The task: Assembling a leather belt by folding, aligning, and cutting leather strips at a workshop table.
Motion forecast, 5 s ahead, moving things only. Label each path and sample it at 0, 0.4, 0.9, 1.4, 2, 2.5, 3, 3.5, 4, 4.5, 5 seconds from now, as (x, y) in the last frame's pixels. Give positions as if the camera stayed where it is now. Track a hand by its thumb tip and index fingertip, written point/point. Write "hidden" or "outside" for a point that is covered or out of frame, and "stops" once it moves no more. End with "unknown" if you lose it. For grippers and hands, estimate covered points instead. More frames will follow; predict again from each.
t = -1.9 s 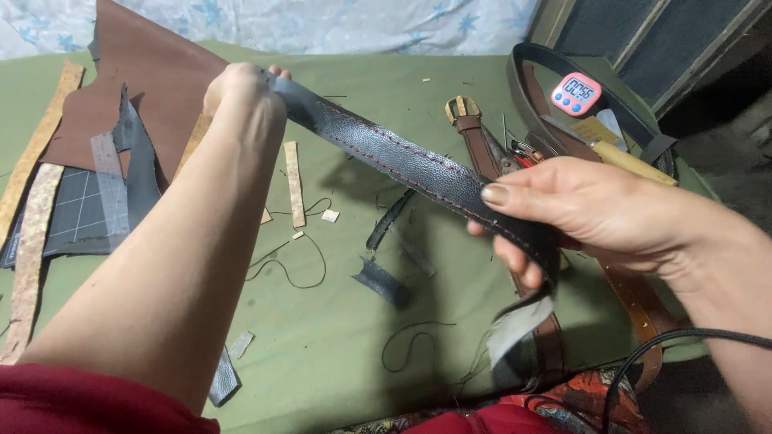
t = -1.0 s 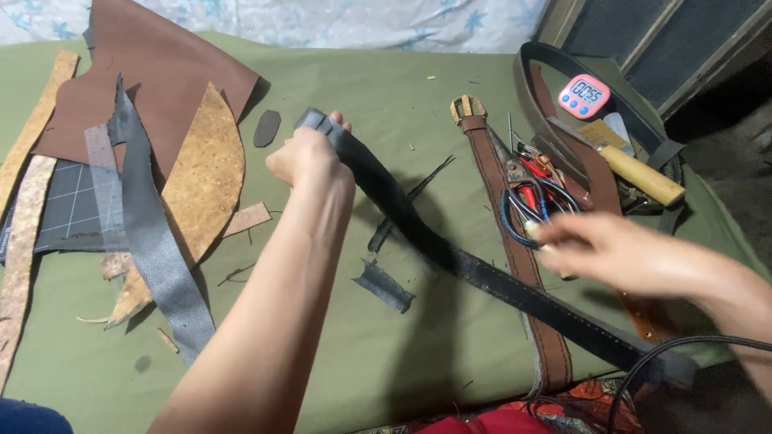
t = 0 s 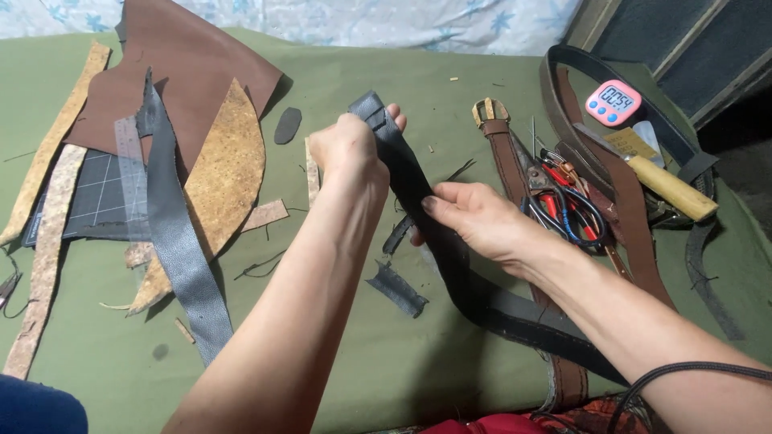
long black stitched leather belt strip: (464, 289) (457, 300) (471, 299) (480, 296) (461, 279) (487, 298) (509, 307) (485, 324) (464, 309) (461, 307) (458, 308)
small black leather keeper piece: (375, 117) (374, 148) (358, 159) (340, 171) (332, 178) (343, 196) (363, 184) (407, 179) (431, 170) (443, 176) (435, 182)
left hand: (346, 118)/(371, 117) (345, 144)/(366, 145) (332, 166)/(331, 169) (314, 180)/(328, 179) (311, 183)/(310, 189) (333, 211)/(321, 205) (349, 197)/(343, 189) (381, 181)/(378, 182) (402, 172)/(403, 174) (418, 174)/(419, 179) (405, 181)/(408, 180)
right hand: (418, 207)/(408, 207) (422, 227)/(418, 238) (426, 242)/(430, 264) (454, 278)/(454, 294) (459, 299)/(464, 305) (545, 342)/(555, 364) (626, 407)/outside unknown

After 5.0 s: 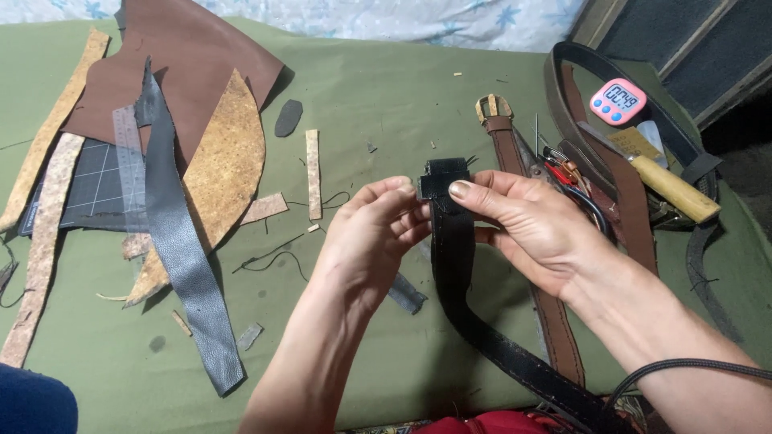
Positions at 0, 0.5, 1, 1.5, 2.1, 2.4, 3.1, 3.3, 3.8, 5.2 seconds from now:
long black stitched leather belt strip: (462, 316) (464, 319) (486, 312) (481, 314) (474, 315) (473, 315) (473, 314) stops
small black leather keeper piece: (442, 187) (441, 184) (445, 174) (441, 185) (447, 193) (443, 195) (440, 203) (440, 205) (441, 206) (437, 214)
left hand: (411, 185)/(413, 183) (436, 189)/(432, 192) (433, 179)/(432, 176) (431, 189)/(427, 188) (419, 191)/(425, 196) (421, 200)/(421, 200) (421, 211)/(424, 214) (420, 213)/(425, 213) (424, 207)/(425, 213) (437, 218)/(434, 228)
right hand: (450, 184)/(451, 192) (446, 186)/(447, 191) (451, 187)/(460, 178) (454, 191)/(453, 191) (457, 192)/(463, 194) (454, 194)/(464, 198) (446, 204)/(453, 205) (449, 203)/(449, 204) (451, 206)/(455, 207) (444, 216)/(448, 218)

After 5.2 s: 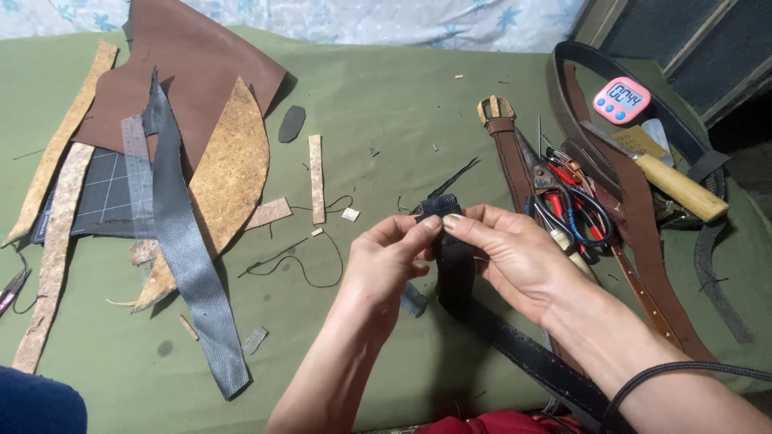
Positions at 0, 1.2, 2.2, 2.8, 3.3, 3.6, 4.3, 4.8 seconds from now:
long black stitched leather belt strip: (480, 321) (488, 326) (451, 317) (451, 320) (486, 317) (480, 306) (502, 308) (500, 305)
small black leather keeper piece: (437, 218) (443, 230) (393, 232) (291, 236) (290, 229) (335, 175) (466, 233) (463, 231)
left hand: (436, 222)/(434, 232) (451, 238)/(455, 243) (391, 236)/(391, 239) (291, 240)/(298, 233) (292, 231)/(298, 225) (333, 180)/(338, 184) (469, 237)/(453, 262) (465, 239)/(454, 250)
right hand: (444, 220)/(448, 221) (454, 228)/(455, 234) (468, 330)/(473, 362) (520, 342)/(541, 375) (635, 360)/(675, 392) (544, 248)/(527, 238) (475, 224)/(475, 229) (474, 223)/(476, 241)

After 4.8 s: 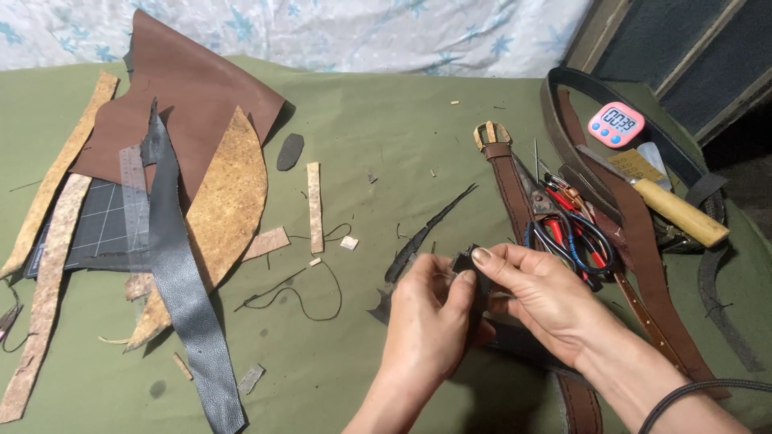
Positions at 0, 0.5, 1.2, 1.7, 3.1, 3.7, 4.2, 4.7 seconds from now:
long black stitched leather belt strip: (507, 339) (493, 336) (486, 335) (478, 333) (490, 335) (517, 344) (514, 344) (475, 333)
small black leather keeper piece: (467, 262) (465, 262) (455, 259) (448, 255) (519, 255) (686, 282) (692, 290) (692, 290)
left hand: (470, 272)/(458, 283) (461, 269)/(459, 263) (447, 270)/(446, 260) (444, 268)/(442, 253) (436, 268)/(441, 243) (449, 272)/(451, 250) (436, 255)/(432, 231) (411, 235)/(405, 216)
right hand: (477, 253)/(480, 270) (477, 254)/(480, 271) (463, 269)/(474, 264) (462, 272)/(465, 249) (523, 260)/(528, 252) (692, 283)/(695, 275) (726, 285)/(719, 263) (453, 232)/(447, 232)

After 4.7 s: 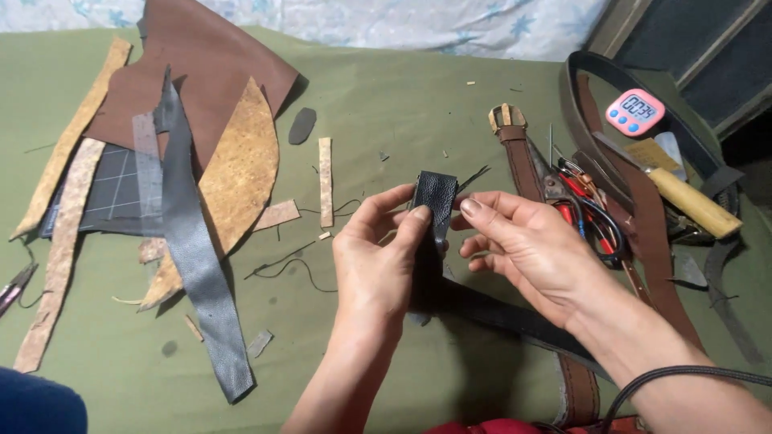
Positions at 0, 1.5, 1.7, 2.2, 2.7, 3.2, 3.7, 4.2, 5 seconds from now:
long black stitched leather belt strip: (482, 307) (481, 311) (490, 312) (515, 320) (513, 318) (510, 317) (508, 319) (486, 312) (486, 294)
rounded dark gray leather scrap: hidden (511, 178) (564, 211) (734, 271) (707, 276) (704, 265) (716, 271) stops
left hand: (424, 209)/(418, 191) (420, 224)/(419, 190) (423, 229)/(421, 200) (450, 248)/(453, 222) (448, 250)/(450, 225) (445, 251)/(447, 226) (439, 233)/(428, 202) (444, 220)/(423, 188) (449, 124)/(463, 115)
right hand: (466, 209)/(459, 209) (547, 196)/(541, 187) (619, 229)/(615, 223) (727, 274)/(719, 259) (684, 270)/(699, 274) (710, 266)/(719, 258) (746, 273)/(751, 260) (462, 210)/(458, 208) (474, 219)/(449, 219)

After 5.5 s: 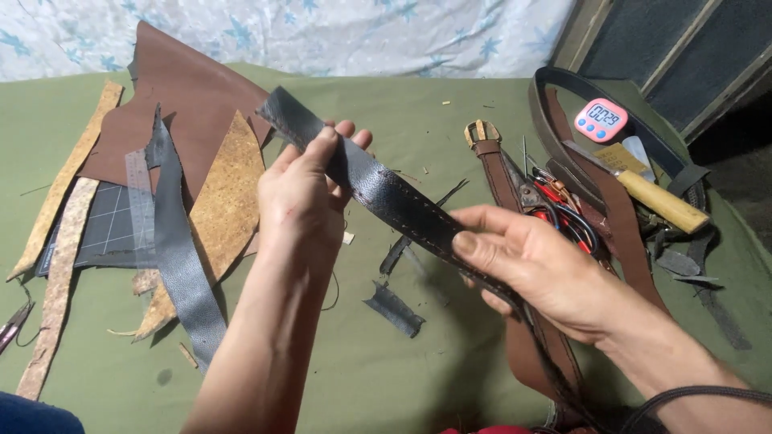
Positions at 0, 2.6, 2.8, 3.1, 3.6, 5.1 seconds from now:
long black stitched leather belt strip: (440, 231) hidden (627, 138) (432, 161) (406, 219) (384, 205)
left hand: (332, 134)/(331, 133) (419, 284)/(423, 271) (430, 238)/(441, 231) (389, 149)/(417, 156) (294, 162)/(290, 148) (320, 186)/(311, 194)

